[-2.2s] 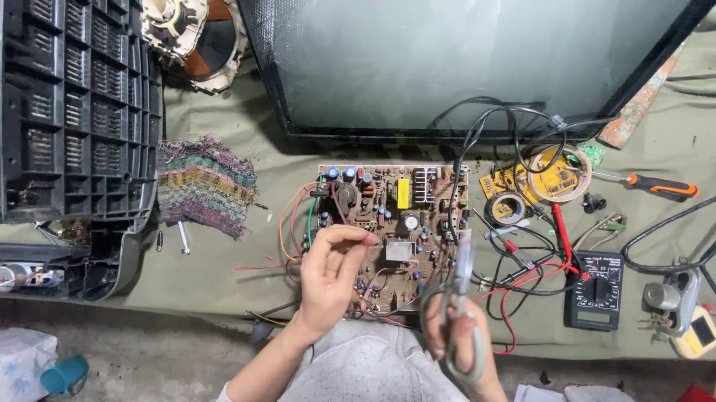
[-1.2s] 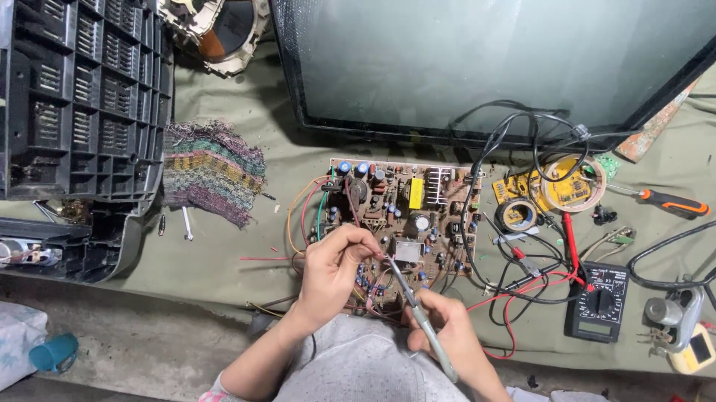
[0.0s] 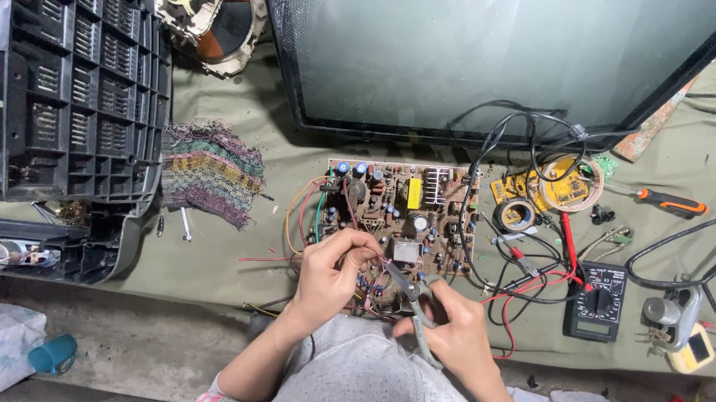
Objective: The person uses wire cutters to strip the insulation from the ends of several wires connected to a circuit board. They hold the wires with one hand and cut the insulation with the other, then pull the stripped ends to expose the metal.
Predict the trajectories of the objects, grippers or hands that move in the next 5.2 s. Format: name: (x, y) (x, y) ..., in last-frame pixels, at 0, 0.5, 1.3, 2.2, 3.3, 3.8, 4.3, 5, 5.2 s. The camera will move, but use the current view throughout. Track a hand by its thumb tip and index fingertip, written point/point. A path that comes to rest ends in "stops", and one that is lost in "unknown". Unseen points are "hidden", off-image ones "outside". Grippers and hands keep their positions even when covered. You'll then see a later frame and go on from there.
grey-handled scissors: (418, 310) (419, 311) (417, 314) (424, 301) (428, 300) (429, 303) (420, 307) (426, 304) (442, 307)
left hand: (368, 251)/(377, 250) (369, 254)/(378, 253) (367, 256)/(379, 252) (367, 257)/(379, 257) (369, 258)/(381, 262) (374, 258)/(379, 262) (369, 261)/(377, 264) (373, 260)/(378, 263) (378, 263)/(380, 261)
right hand: (392, 329)/(420, 312) (396, 333)/(423, 316) (398, 346)/(411, 333) (398, 337)/(436, 311) (400, 318)/(447, 311) (402, 335)/(437, 310) (391, 342)/(433, 314) (396, 331)/(448, 320) (408, 329)/(445, 315)

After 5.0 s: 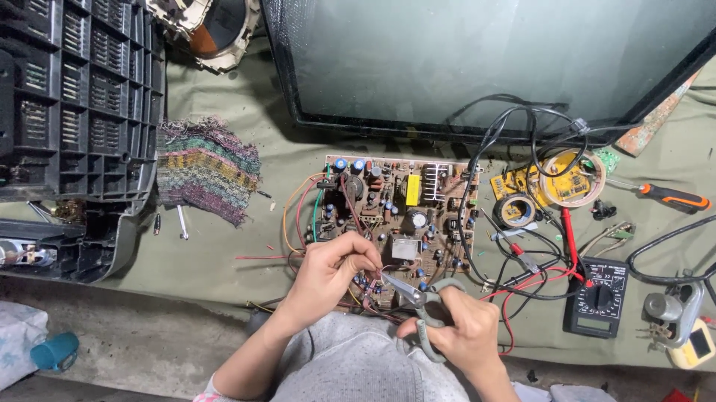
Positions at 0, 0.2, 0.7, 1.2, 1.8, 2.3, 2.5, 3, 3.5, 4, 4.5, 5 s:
grey-handled scissors: (425, 303) (442, 305) (445, 310) (447, 312) (439, 306) (430, 307) (429, 306) (429, 309) (428, 308) (430, 306) (431, 306) (433, 298)
left hand: (371, 260)/(376, 262) (376, 262)/(379, 261) (364, 275)/(369, 272) (304, 305)/(311, 310) (386, 274)/(393, 268) (391, 262)/(396, 254) (391, 263)/(396, 255) (392, 264)/(395, 256) (392, 265)/(396, 256) (391, 266)/(396, 257) (396, 263)/(396, 256) (385, 265)/(392, 257)
right hand: (395, 330)/(447, 318) (407, 328)/(445, 314) (410, 335)/(437, 311) (412, 335)/(436, 310) (422, 327)/(431, 311) (407, 337)/(434, 310) (408, 338)/(435, 311) (402, 337)/(438, 315) (401, 335)/(438, 319) (400, 332)/(444, 321) (401, 330)/(444, 321) (405, 316)/(444, 300)

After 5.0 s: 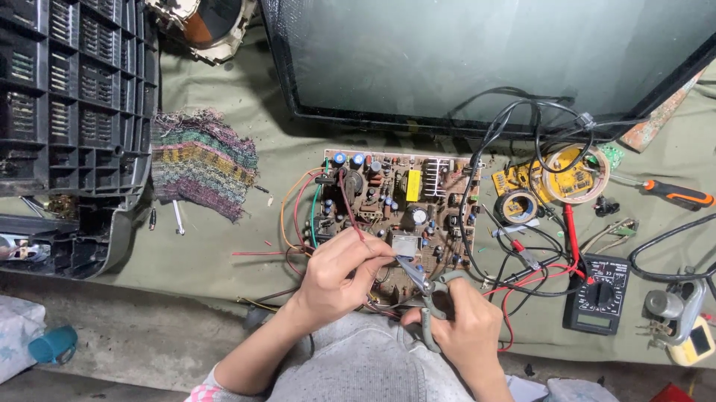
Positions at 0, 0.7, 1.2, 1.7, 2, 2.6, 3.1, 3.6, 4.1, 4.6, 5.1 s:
grey-handled scissors: (431, 294) (424, 309) (421, 316) (430, 296) (443, 297) (421, 314) (417, 314) (423, 308) (442, 295) (445, 294) (432, 316)
left hand: (382, 261)/(388, 253) (377, 263)/(384, 261) (379, 262)/(381, 260) (401, 273)/(386, 261) (408, 275)/(382, 265) (404, 273)/(373, 264) (396, 267)/(367, 268) (397, 271)/(387, 259) (388, 264)/(387, 259) (388, 266)/(385, 264) (387, 270)/(383, 265)
right hand: (402, 312)/(442, 295) (404, 343)/(432, 326) (429, 341)/(422, 345) (404, 303)/(441, 312) (438, 296)/(464, 288) (408, 345)/(408, 326) (394, 341)/(407, 320) (395, 333)/(414, 312) (437, 294)/(459, 297) (431, 297)/(462, 287) (431, 339)/(418, 338)

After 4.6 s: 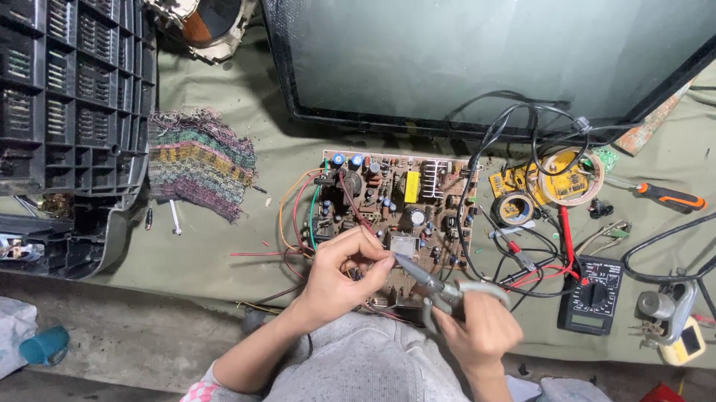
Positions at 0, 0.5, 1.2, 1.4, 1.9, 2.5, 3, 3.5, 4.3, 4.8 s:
grey-handled scissors: (443, 294) (430, 315) (422, 308) (422, 311) (418, 309) (419, 309) (418, 311) (418, 312) (417, 309) (418, 306)
left hand: (387, 265)/(384, 263) (386, 269)/(382, 264) (406, 288)/(390, 259) (407, 286)/(386, 263) (397, 278)/(377, 270) (398, 269)/(370, 270) (404, 278)/(387, 267) (405, 281)/(390, 258) (408, 283)/(389, 263) (407, 274)/(378, 266)
right hand: (429, 296)/(460, 287) (430, 339)/(416, 337) (400, 335)/(415, 312) (400, 339)/(411, 315) (397, 339)/(410, 315) (400, 339)/(410, 314) (429, 346)/(398, 322) (429, 345)/(397, 320) (415, 347)/(399, 320) (397, 340)/(404, 312)

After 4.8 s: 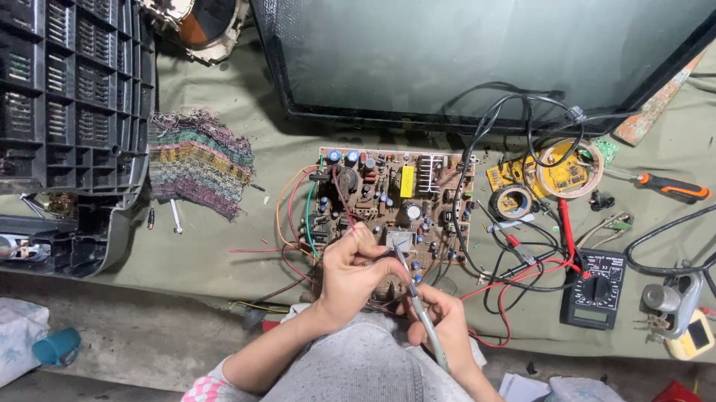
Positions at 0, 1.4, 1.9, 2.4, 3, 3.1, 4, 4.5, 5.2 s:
grey-handled scissors: (417, 303) (473, 285) (438, 306) (426, 307) (426, 308) (426, 308) (428, 302) (439, 294) (436, 321)
left hand: (404, 271)/(374, 263) (333, 291)/(348, 279) (391, 263)/(391, 246) (393, 268)/(390, 254) (393, 269)/(390, 258) (393, 269)/(390, 258) (394, 269)/(393, 254) (392, 267)/(392, 257) (386, 272)/(389, 265)
right hand: (396, 337)/(404, 310) (481, 307)/(434, 292) (424, 336)/(423, 312) (402, 340)/(420, 313) (400, 341)/(420, 315) (399, 342)/(420, 315) (396, 327)/(428, 312) (420, 297)/(452, 308) (426, 352)/(421, 337)

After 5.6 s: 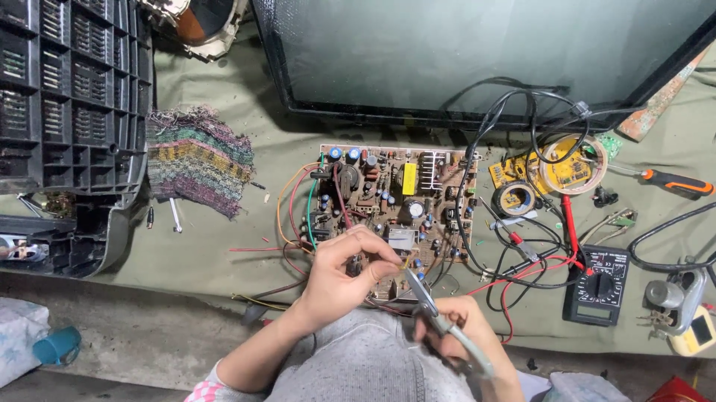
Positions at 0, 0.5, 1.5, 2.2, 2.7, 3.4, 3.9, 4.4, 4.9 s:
grey-handled scissors: (439, 320) (426, 300) (429, 293) (423, 306) (435, 323) (417, 311) (419, 310) (447, 291) (425, 308)
thin yellow wire: (405, 262) (400, 259) (392, 263) (393, 269) (397, 275) (393, 259) (392, 257) (404, 252) (392, 258)
left hand: (393, 270)/(393, 261) (383, 264)/(384, 258) (381, 265)/(383, 260) (379, 266)/(380, 262) (383, 274)/(390, 271) (405, 280)/(374, 271) (411, 275)/(370, 273) (412, 277)/(388, 268) (400, 279)/(377, 266)
right hand: (431, 349)/(419, 336) (401, 340)/(431, 303) (397, 312)/(441, 295) (403, 344)/(422, 314) (463, 340)/(426, 354) (394, 347)/(408, 314) (392, 343)/(407, 309) (449, 288)/(480, 278) (407, 339)/(412, 311)

